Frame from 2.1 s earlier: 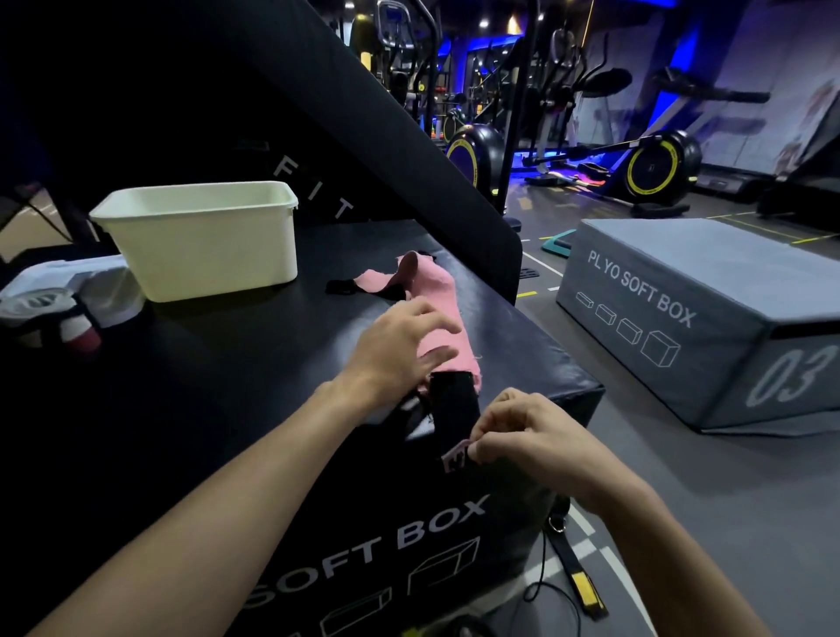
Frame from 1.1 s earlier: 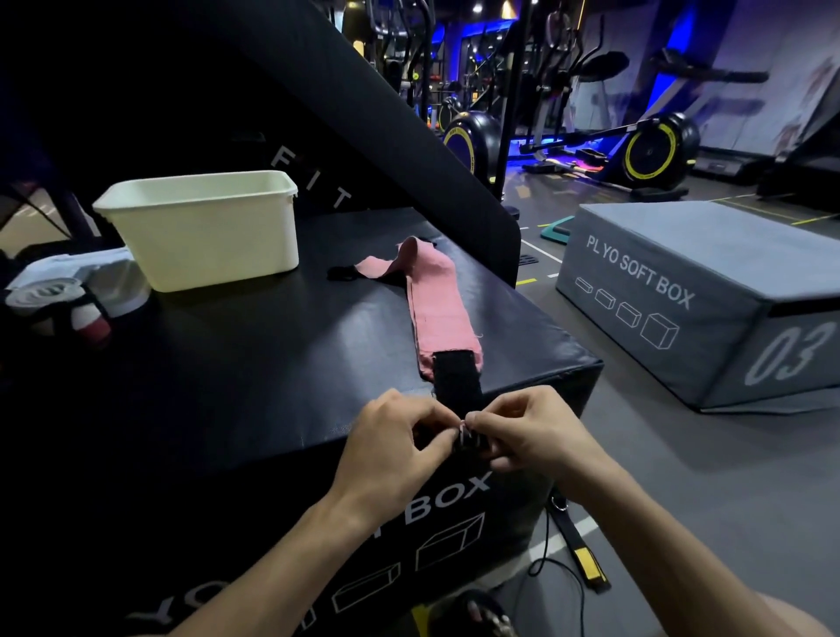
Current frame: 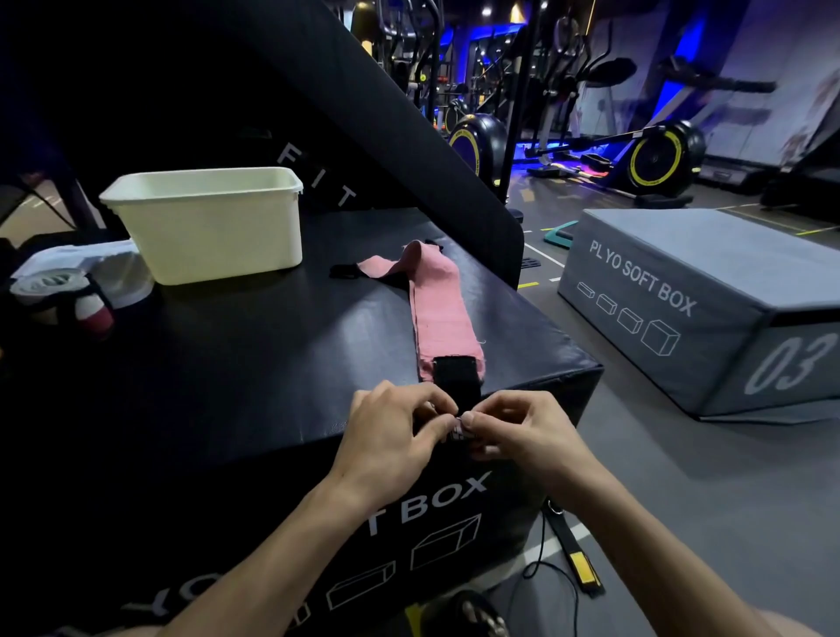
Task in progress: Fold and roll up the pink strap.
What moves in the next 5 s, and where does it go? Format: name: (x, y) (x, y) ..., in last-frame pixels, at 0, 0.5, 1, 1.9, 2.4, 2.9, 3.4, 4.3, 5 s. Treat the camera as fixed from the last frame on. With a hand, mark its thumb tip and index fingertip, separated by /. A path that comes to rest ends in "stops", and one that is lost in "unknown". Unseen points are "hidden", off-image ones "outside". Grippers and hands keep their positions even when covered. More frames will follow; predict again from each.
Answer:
pink strap with black ends: (442, 322) (442, 324) (441, 322) (442, 317) (439, 311) (440, 295) (446, 319) (440, 320) (437, 321)
left hand: (458, 412)/(458, 404) (455, 439)/(452, 417) (447, 397)/(451, 397) (454, 394)/(449, 385) (444, 362)/(446, 370) (461, 336)/(476, 335) (444, 300)/(439, 287) (410, 263)/(418, 228) (401, 242)/(394, 245)
right hand: (463, 421)/(466, 423) (464, 415)/(477, 407) (468, 412)/(476, 411) (464, 383)/(486, 393) (458, 386)/(455, 365) (455, 371)/(452, 358) (461, 360)/(456, 354) (460, 344)/(456, 346) (457, 345)/(452, 345)

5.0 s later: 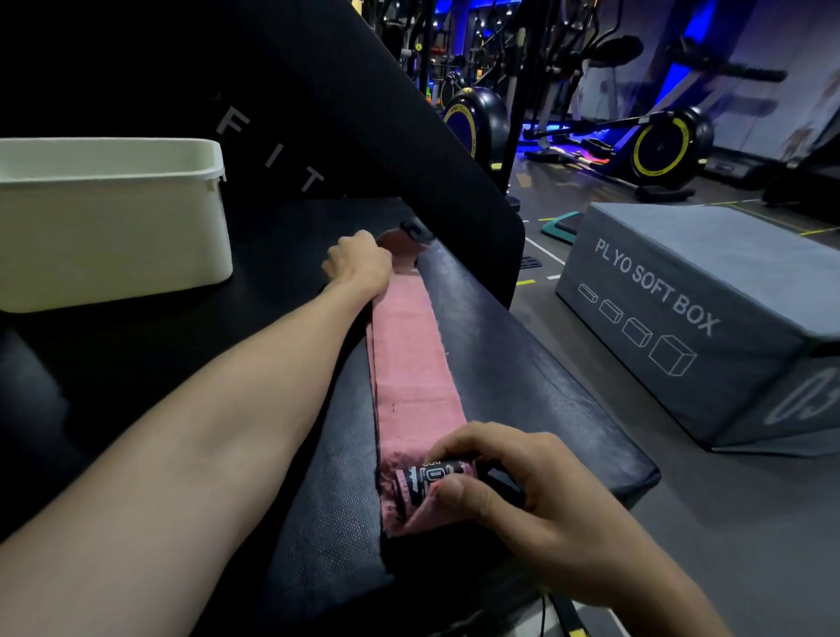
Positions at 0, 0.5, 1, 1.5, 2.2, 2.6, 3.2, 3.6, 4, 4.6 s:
left hand: (371, 252)/(363, 254) (367, 227)/(352, 228) (381, 252)/(369, 275) (401, 312)/(371, 329) (392, 290)/(368, 282) (390, 298)/(353, 268) (410, 440)/(443, 407) (424, 447)/(440, 416) (416, 446)/(437, 424) (412, 426)/(442, 405)
right hand: (439, 479)/(430, 464) (441, 481)/(432, 466) (438, 472)/(432, 467) (430, 482)/(428, 477) (430, 490)/(426, 476) (437, 509)/(435, 489) (432, 512)/(432, 525) (433, 476)/(448, 508) (421, 480)/(424, 479) (412, 530)/(426, 485)

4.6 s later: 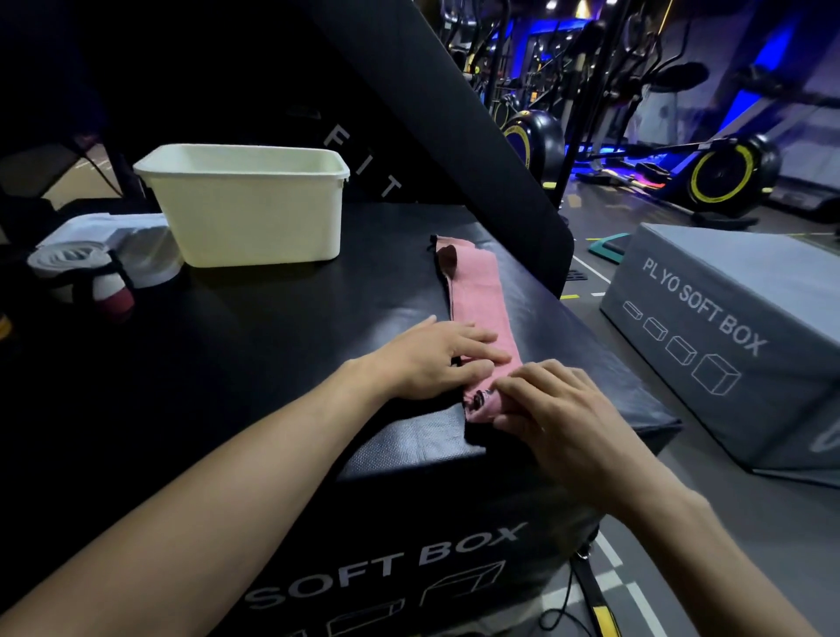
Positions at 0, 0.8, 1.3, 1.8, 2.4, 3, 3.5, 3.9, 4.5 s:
pink strap with black ends: (484, 322) (489, 364) (481, 376) (490, 367) (491, 351) stops
left hand: (488, 364)/(509, 353) (501, 344)/(521, 335) (500, 346)/(518, 335) (503, 344)/(519, 329) (489, 316)/(466, 304) (483, 274)/(465, 270) (469, 292)/(463, 237) (466, 280)/(488, 271) (495, 276)/(491, 278)
right hand: (493, 417)/(499, 399) (488, 391)/(514, 427) (479, 383)/(485, 376) (475, 421)/(482, 394) (483, 434)/(481, 392) (483, 427)/(483, 388) (482, 415)/(484, 391) (480, 410)/(483, 389) (483, 406)/(484, 387)

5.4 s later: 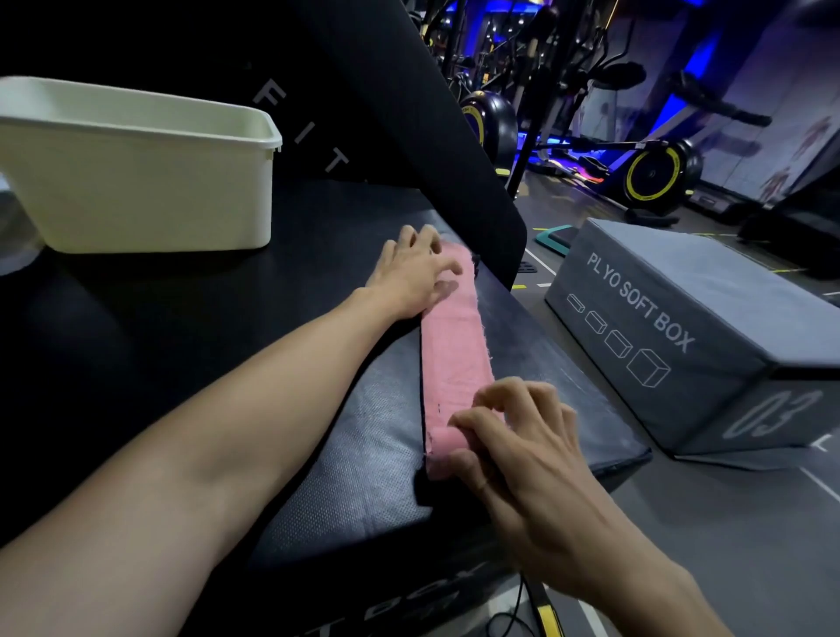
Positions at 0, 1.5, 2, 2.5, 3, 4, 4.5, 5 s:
left hand: (454, 280)/(457, 275) (474, 319)/(471, 291) (473, 317)/(472, 289) (469, 315)/(471, 290) (474, 309)/(468, 288) (454, 261)/(434, 260) (449, 276)/(432, 276) (447, 276)/(431, 277)
right hand: (449, 448)/(449, 434) (458, 438)/(469, 426) (451, 397)/(462, 403) (446, 370)/(452, 373) (436, 441)/(454, 380) (444, 421)/(448, 372) (444, 415)/(454, 378) (443, 372)/(445, 372)

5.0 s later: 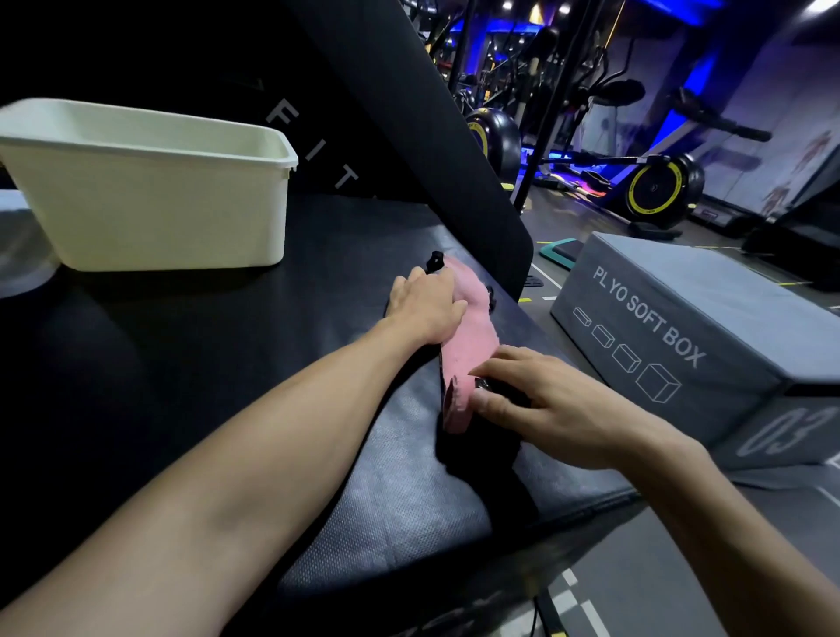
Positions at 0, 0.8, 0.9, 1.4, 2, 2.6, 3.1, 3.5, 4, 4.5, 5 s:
pink strap with black ends: (462, 374) (455, 363) (455, 363) (459, 354) (460, 353) (466, 354) (467, 352) (474, 340) (471, 328) (469, 330) (462, 344)
left hand: (461, 293)/(445, 294) (465, 292)/(444, 291) (465, 290)/(441, 285) (465, 289)/(442, 287) (476, 308)/(445, 311) (488, 306)/(453, 317) (481, 312)/(453, 307) (475, 309)/(453, 311) (474, 307)/(456, 310) (448, 284)/(451, 284) (443, 366)/(469, 306)
right hand: (464, 395)/(462, 393) (457, 344)/(465, 340) (456, 339)/(469, 347) (472, 421)/(468, 342) (464, 372)/(465, 366) (464, 330)/(467, 336) (465, 327)/(484, 323) (460, 366)/(473, 321) (465, 338)/(476, 310) (465, 310)/(477, 335) (465, 309)/(487, 352)

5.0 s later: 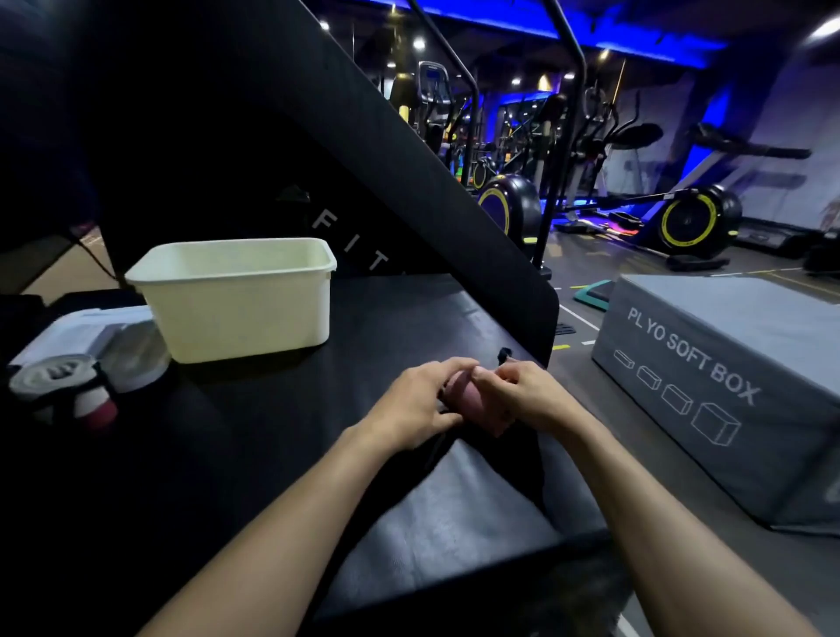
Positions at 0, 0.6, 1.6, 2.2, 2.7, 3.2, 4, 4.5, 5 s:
pink strap with black ends: (475, 399) (429, 474) (318, 461) (324, 465) (323, 467) (296, 474) (283, 471) (300, 480) (300, 481)
left hand: (461, 419)/(478, 366) (410, 497)/(419, 413) (347, 511)/(334, 406) (336, 512)/(338, 434) (329, 525)/(322, 420) (323, 532)/(302, 446) (309, 535)/(288, 440) (301, 530)/(305, 433) (300, 533)/(306, 430)
right hand: (474, 369)/(497, 404) (409, 412)/(444, 458) (321, 478)/(330, 478) (348, 488)/(348, 471) (346, 494)/(343, 443) (317, 519)/(329, 459) (272, 523)/(299, 448) (320, 499)/(329, 451) (337, 467)/(328, 437)

